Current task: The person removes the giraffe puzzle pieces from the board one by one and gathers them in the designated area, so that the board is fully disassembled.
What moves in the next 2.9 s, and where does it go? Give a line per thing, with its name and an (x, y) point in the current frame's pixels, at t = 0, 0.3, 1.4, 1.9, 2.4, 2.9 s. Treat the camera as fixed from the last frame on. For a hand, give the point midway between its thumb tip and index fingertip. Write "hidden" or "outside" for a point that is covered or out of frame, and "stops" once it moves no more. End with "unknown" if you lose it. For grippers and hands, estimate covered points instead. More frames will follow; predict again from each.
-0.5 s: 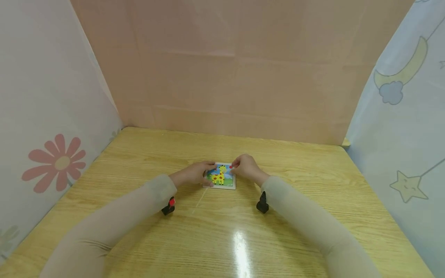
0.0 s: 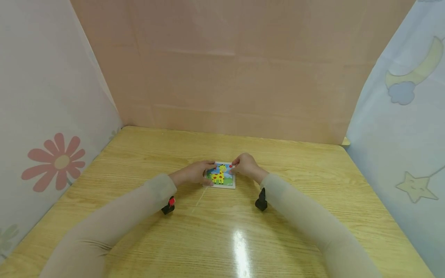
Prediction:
right hand: (234, 170) (234, 170) (233, 169) (234, 166) (234, 163) (238, 158)

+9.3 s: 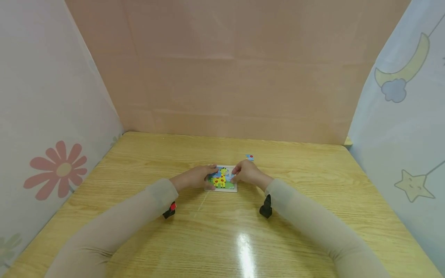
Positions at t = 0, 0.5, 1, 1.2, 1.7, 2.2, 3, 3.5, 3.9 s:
light blue puzzle piece with yellow tab: (230, 178) (230, 177) (231, 176) (231, 177) (230, 177) (231, 176) (231, 174) (241, 160) (255, 156)
left hand: (220, 180) (223, 181) (225, 181) (225, 180) (226, 186) stops
right hand: (235, 180) (235, 180) (235, 179) (235, 179) (235, 176) (236, 177) (237, 173) (248, 159) (263, 154)

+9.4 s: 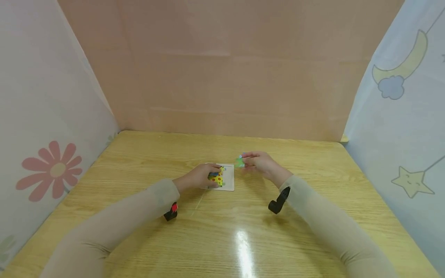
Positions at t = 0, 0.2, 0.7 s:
green grass puzzle piece: (240, 162) (243, 160) (260, 152)
right hand: (245, 160) (249, 158) (266, 150)

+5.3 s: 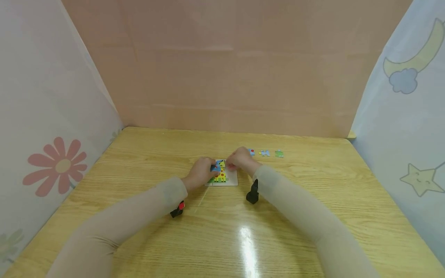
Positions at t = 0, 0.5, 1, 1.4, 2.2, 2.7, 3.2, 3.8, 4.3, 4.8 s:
giraffe head puzzle piece: (221, 164) (222, 161) (231, 156) (240, 152) (268, 154) (281, 162) (284, 167) stops
right hand: (229, 164) (231, 160) (238, 155) (248, 151) (278, 153) (291, 161) (295, 166) stops

